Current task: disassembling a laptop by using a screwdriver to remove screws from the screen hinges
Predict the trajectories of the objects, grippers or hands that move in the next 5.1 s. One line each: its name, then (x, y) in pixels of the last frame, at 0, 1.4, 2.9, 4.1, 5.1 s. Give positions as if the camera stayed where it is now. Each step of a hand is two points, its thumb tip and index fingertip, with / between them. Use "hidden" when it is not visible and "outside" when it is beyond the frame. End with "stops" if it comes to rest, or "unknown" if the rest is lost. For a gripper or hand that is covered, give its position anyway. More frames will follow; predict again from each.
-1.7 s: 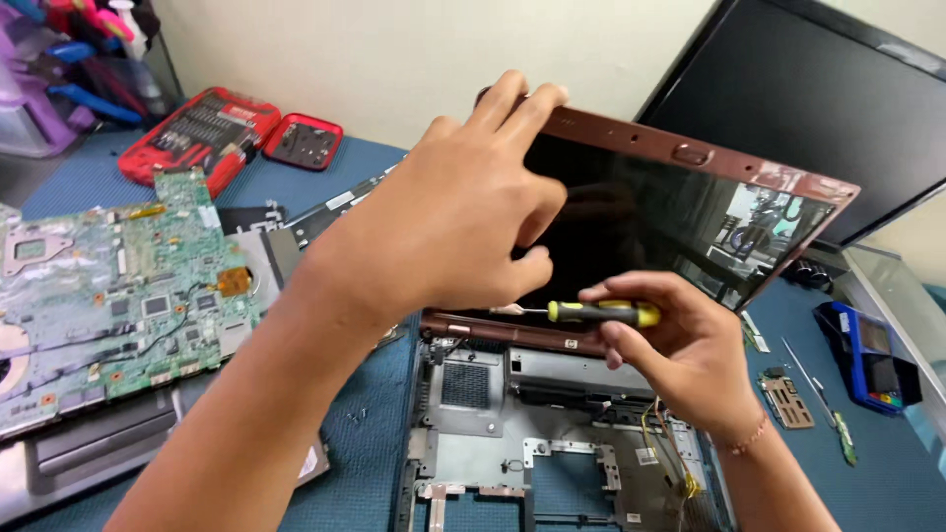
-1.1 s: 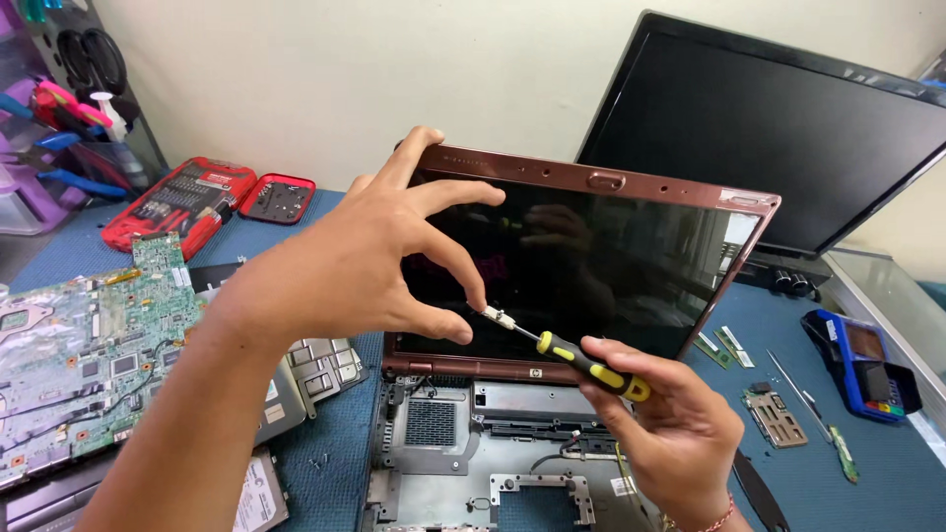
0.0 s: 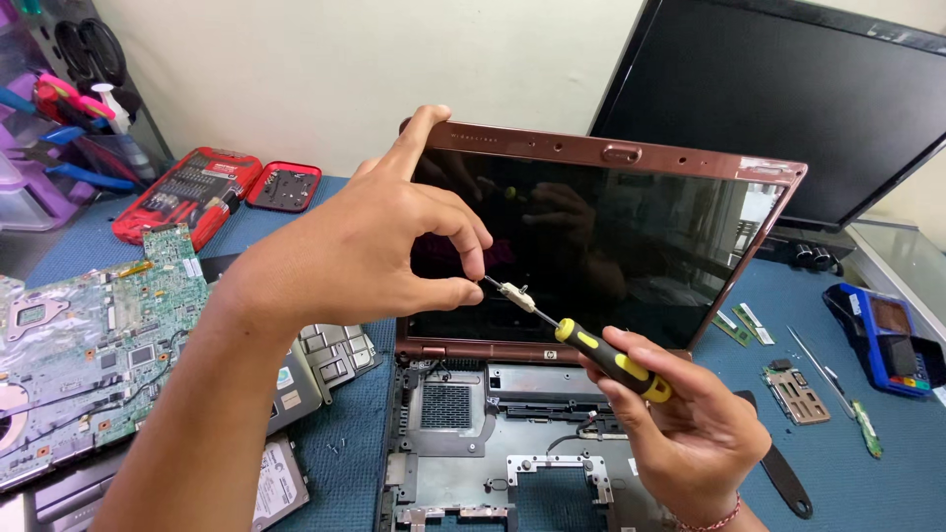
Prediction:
yellow and black screwdriver: (585, 341) (570, 345) (581, 345) (494, 329) (456, 316)
left hand: (475, 303)/(464, 291) (465, 316)/(471, 305) (480, 304)/(479, 307) (463, 181)/(497, 132) (484, 212)/(482, 199)
right hand: (604, 385)/(629, 346) (598, 382)/(620, 368) (613, 383)/(635, 383) (502, 340)/(527, 286) (449, 332)/(472, 284)

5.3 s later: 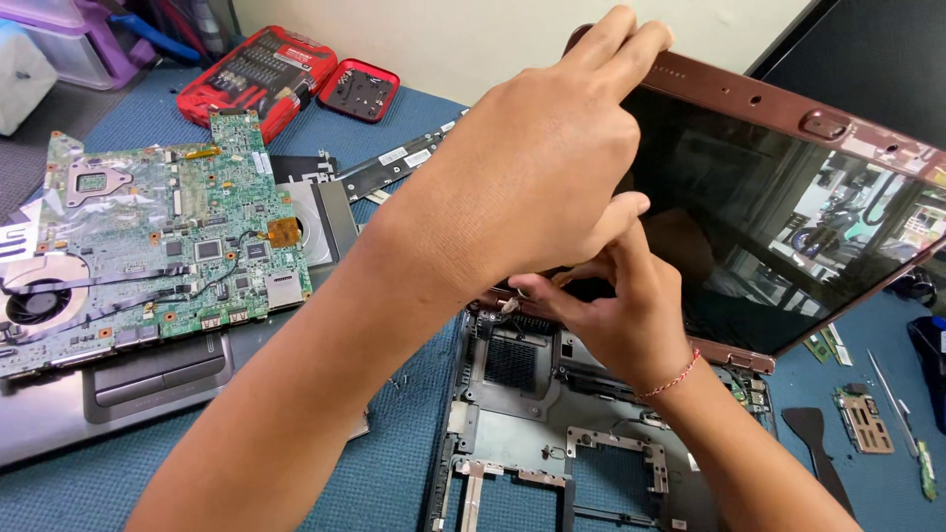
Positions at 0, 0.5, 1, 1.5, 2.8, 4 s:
yellow and black screwdriver: (541, 284) (548, 274) (554, 265) (561, 255) hidden (563, 259)
left hand: (628, 202)/(592, 164) (586, 185)/(593, 180) (583, 231)/(583, 192) (576, 212)/(571, 200) (554, 185)/(570, 197) (554, 204)/(562, 191)
right hand: (519, 290)/(584, 244) (539, 265)/(604, 276) (523, 288)/(547, 253) (531, 285)/(543, 266) (530, 282)/(550, 290) (520, 300)/(555, 279)

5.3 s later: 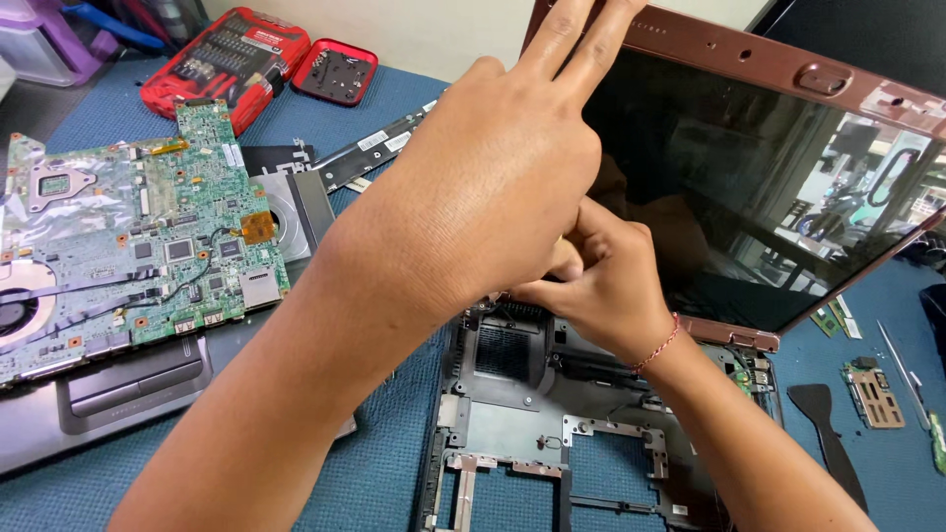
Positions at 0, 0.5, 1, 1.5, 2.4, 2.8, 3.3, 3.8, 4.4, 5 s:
yellow and black screwdriver: hidden (553, 247) (543, 253) (535, 249) (521, 241) (524, 232) (518, 236) (520, 251) (533, 225) (516, 246)
left hand: (529, 192)/(544, 172) (532, 168)/(548, 151) (537, 160)/(545, 162) (529, 186)/(547, 165) (612, 173)/(581, 150) (564, 238)/(542, 215) (543, 235)/(549, 204) (532, 219)/(549, 222) (549, 243)/(538, 224) (516, 228)/(547, 209)
right hand: (500, 269)/(552, 257) (507, 278)/(547, 268) (514, 285)/(527, 263) (518, 275)/(519, 257) (486, 261)/(513, 240) (502, 257)/(515, 241) (490, 270)/(536, 249) (504, 278)/(496, 237) (504, 250)/(550, 244) (496, 266)/(535, 233)

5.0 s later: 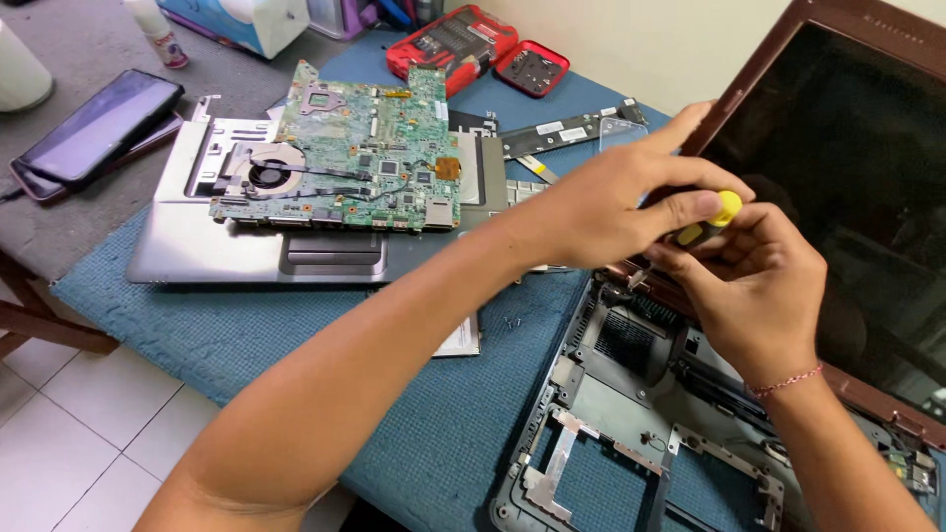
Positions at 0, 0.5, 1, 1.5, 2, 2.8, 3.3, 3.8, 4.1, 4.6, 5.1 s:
yellow and black screwdriver: (692, 232) (700, 213) (706, 215) (690, 235) (713, 217) (698, 242) (712, 244) (712, 229) (710, 243) (705, 247) (719, 228)
left hand: (714, 201)/(743, 197) (741, 228)/(726, 203) (745, 231)/(726, 205) (719, 207)/(733, 210) (751, 220)/(753, 201) (742, 215)/(766, 206) (739, 223)/(762, 211) (760, 241)/(710, 218) (733, 203)/(762, 199) (709, 216)/(749, 214) (733, 240)/(724, 217)
right hand: (656, 254)/(708, 232) (659, 254)/(695, 229) (666, 255)/(673, 237) (646, 261)/(671, 232) (655, 263)/(707, 252) (667, 264)/(683, 234) (670, 278)/(691, 210) (674, 259)/(677, 229) (686, 257)/(701, 206) (682, 273)/(699, 226) (689, 256)/(697, 215)

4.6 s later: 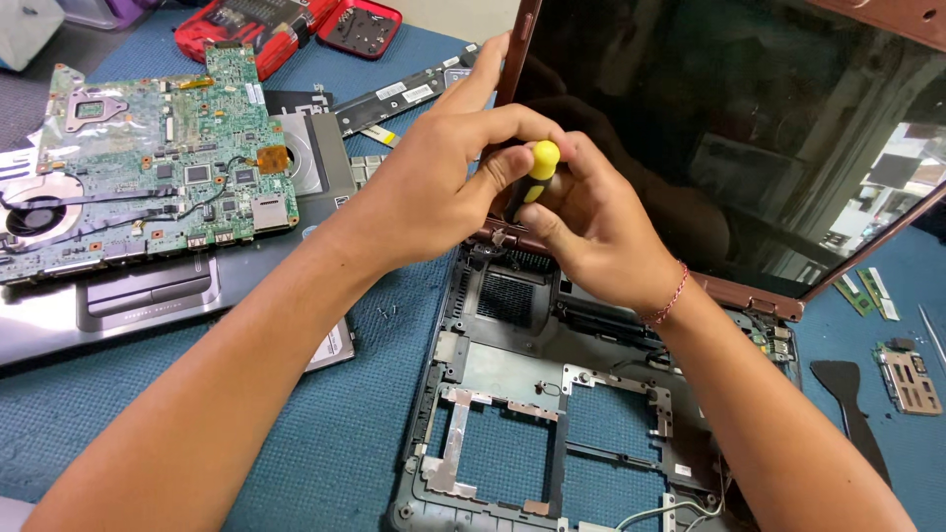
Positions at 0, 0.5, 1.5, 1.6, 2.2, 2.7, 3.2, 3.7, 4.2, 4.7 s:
yellow and black screwdriver: (532, 186) (538, 164) (541, 168) (540, 156) (533, 174) (542, 157) (536, 160) (522, 169) (529, 181) (530, 159)
left hand: (526, 153)/(561, 143) (551, 174)/(536, 152) (548, 154)/(562, 124) (547, 150)/(558, 122) (544, 140)/(564, 103) (550, 152)/(548, 143) (563, 170)/(562, 139) (572, 173)/(508, 165) (544, 138)/(567, 139) (577, 163)/(514, 155)
right hand: (517, 218)/(524, 165) (518, 199)/(521, 154) (531, 200)/(539, 140) (520, 215)/(539, 153) (528, 190)/(530, 146) (518, 190)/(540, 168) (513, 202)/(527, 170) (521, 213)/(503, 157) (519, 200)/(519, 168) (506, 207)/(529, 181)

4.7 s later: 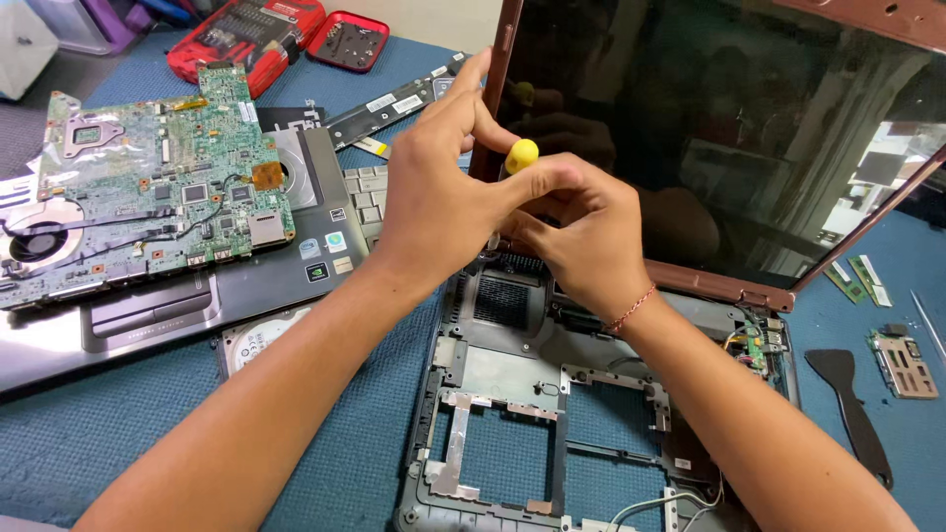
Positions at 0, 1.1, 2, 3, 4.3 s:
yellow and black screwdriver: (517, 166) (531, 160) (517, 181) (513, 173) (634, 124)
left hand: (562, 168)/(500, 163) (553, 161)/(544, 135) (519, 149)/(514, 128) (493, 64)/(517, 43) (513, 121)/(495, 111)
right hand: (496, 212)/(518, 186) (520, 210)/(515, 156) (511, 211)/(521, 146) (519, 207)/(529, 126) (633, 141)/(727, 47)

